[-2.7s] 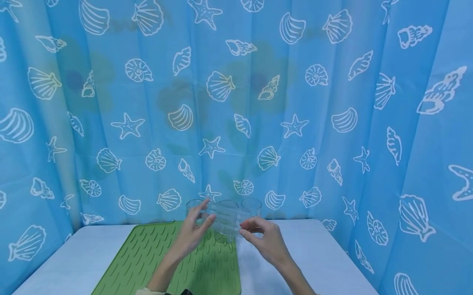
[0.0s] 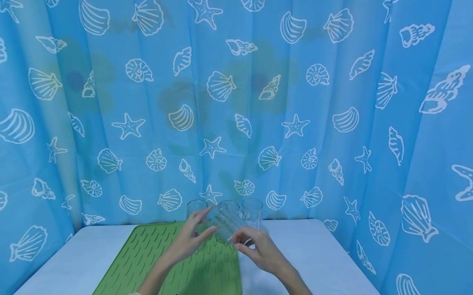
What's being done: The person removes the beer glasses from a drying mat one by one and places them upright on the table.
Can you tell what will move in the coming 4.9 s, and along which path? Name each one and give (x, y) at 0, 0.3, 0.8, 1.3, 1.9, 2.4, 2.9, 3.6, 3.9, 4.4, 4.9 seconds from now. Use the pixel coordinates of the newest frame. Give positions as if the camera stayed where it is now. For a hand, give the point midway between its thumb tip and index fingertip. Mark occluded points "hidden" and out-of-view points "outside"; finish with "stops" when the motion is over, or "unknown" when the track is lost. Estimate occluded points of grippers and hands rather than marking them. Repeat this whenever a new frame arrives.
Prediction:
clear glass beer mug: (229, 224) (233, 222) (238, 220) (242, 218) (251, 215) (259, 212) (273, 212) (277, 218) (276, 221) (274, 224) (275, 220)
left hand: (220, 213) (214, 218) (194, 233) (177, 248) (171, 261) stops
right hand: (236, 239) (240, 236) (245, 234) (250, 229) (256, 226) (264, 221) (275, 220) (279, 224) (278, 226) (276, 229) (278, 225)

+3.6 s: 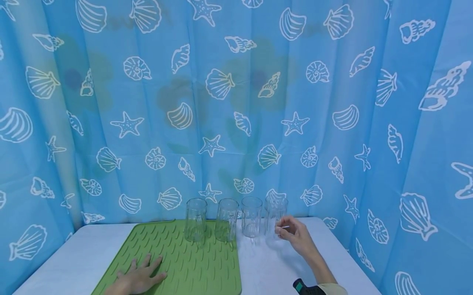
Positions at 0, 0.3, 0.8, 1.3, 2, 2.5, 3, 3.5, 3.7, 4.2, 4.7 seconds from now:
right hand: (278, 223) (278, 224) (275, 227) (277, 223) (279, 222) (274, 216) (259, 217) (244, 222) (241, 224) (239, 223) (235, 225)

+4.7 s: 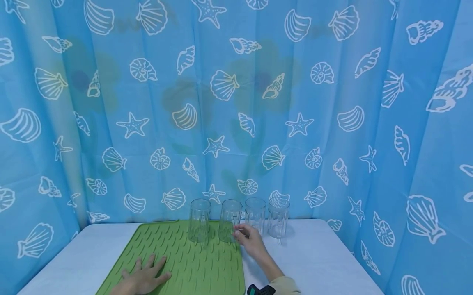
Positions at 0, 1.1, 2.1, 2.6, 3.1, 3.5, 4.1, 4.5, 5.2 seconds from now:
clear glass beer mug: (231, 220) (233, 223) (232, 215) (233, 215) (233, 213) (233, 214) (234, 213) stops
right hand: (239, 226) (236, 228) (235, 222) (236, 222) (239, 219) (241, 218) (244, 216) (244, 215) (248, 213)

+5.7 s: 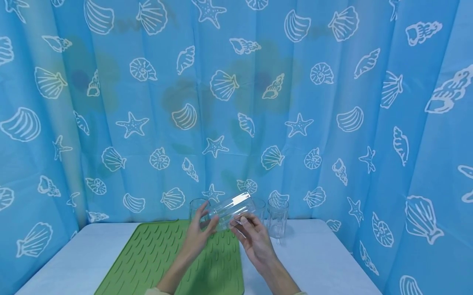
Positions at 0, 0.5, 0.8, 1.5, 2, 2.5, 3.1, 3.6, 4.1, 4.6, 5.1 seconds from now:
clear glass beer mug: (234, 211) (232, 210) (232, 211) (229, 212) (227, 215) (227, 219) (225, 225) (223, 226) (223, 228) (225, 228) (232, 228)
left hand: (218, 206) (221, 206) (220, 206) (216, 202) (216, 202) (218, 203) (225, 208) (226, 210) (227, 212) (226, 213) (214, 217)
right hand: (245, 213) (245, 214) (244, 214) (246, 221) (245, 220) (238, 225) (230, 239) (229, 244) (230, 244) (232, 241) (240, 239)

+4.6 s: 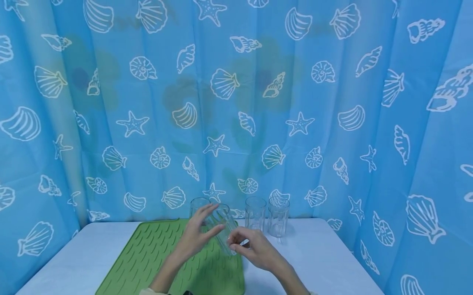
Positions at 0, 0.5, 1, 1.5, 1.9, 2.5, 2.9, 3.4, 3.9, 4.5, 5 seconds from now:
clear glass beer mug: (225, 228) (233, 227) (245, 231) (253, 236) (257, 238) (258, 243) (259, 244) (260, 240) stops
left hand: (226, 212) (215, 217) (191, 231) (176, 257) (174, 262) stops
right hand: (233, 240) (241, 239) (253, 242) (261, 247) (262, 248) (263, 251) (264, 252) (263, 251) (264, 251) (266, 245) (256, 242)

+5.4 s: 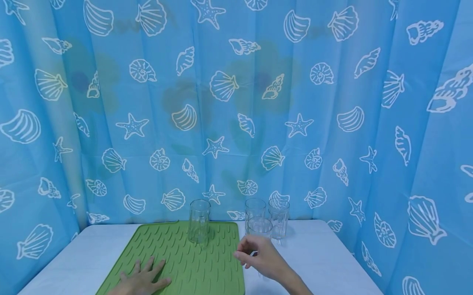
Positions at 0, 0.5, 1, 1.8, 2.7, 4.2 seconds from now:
clear glass beer mug: (199, 221) (199, 221) (199, 221) (199, 221) (198, 224) (214, 224)
right hand: (239, 249) (220, 245) (214, 235) (209, 230) (204, 232) (216, 233)

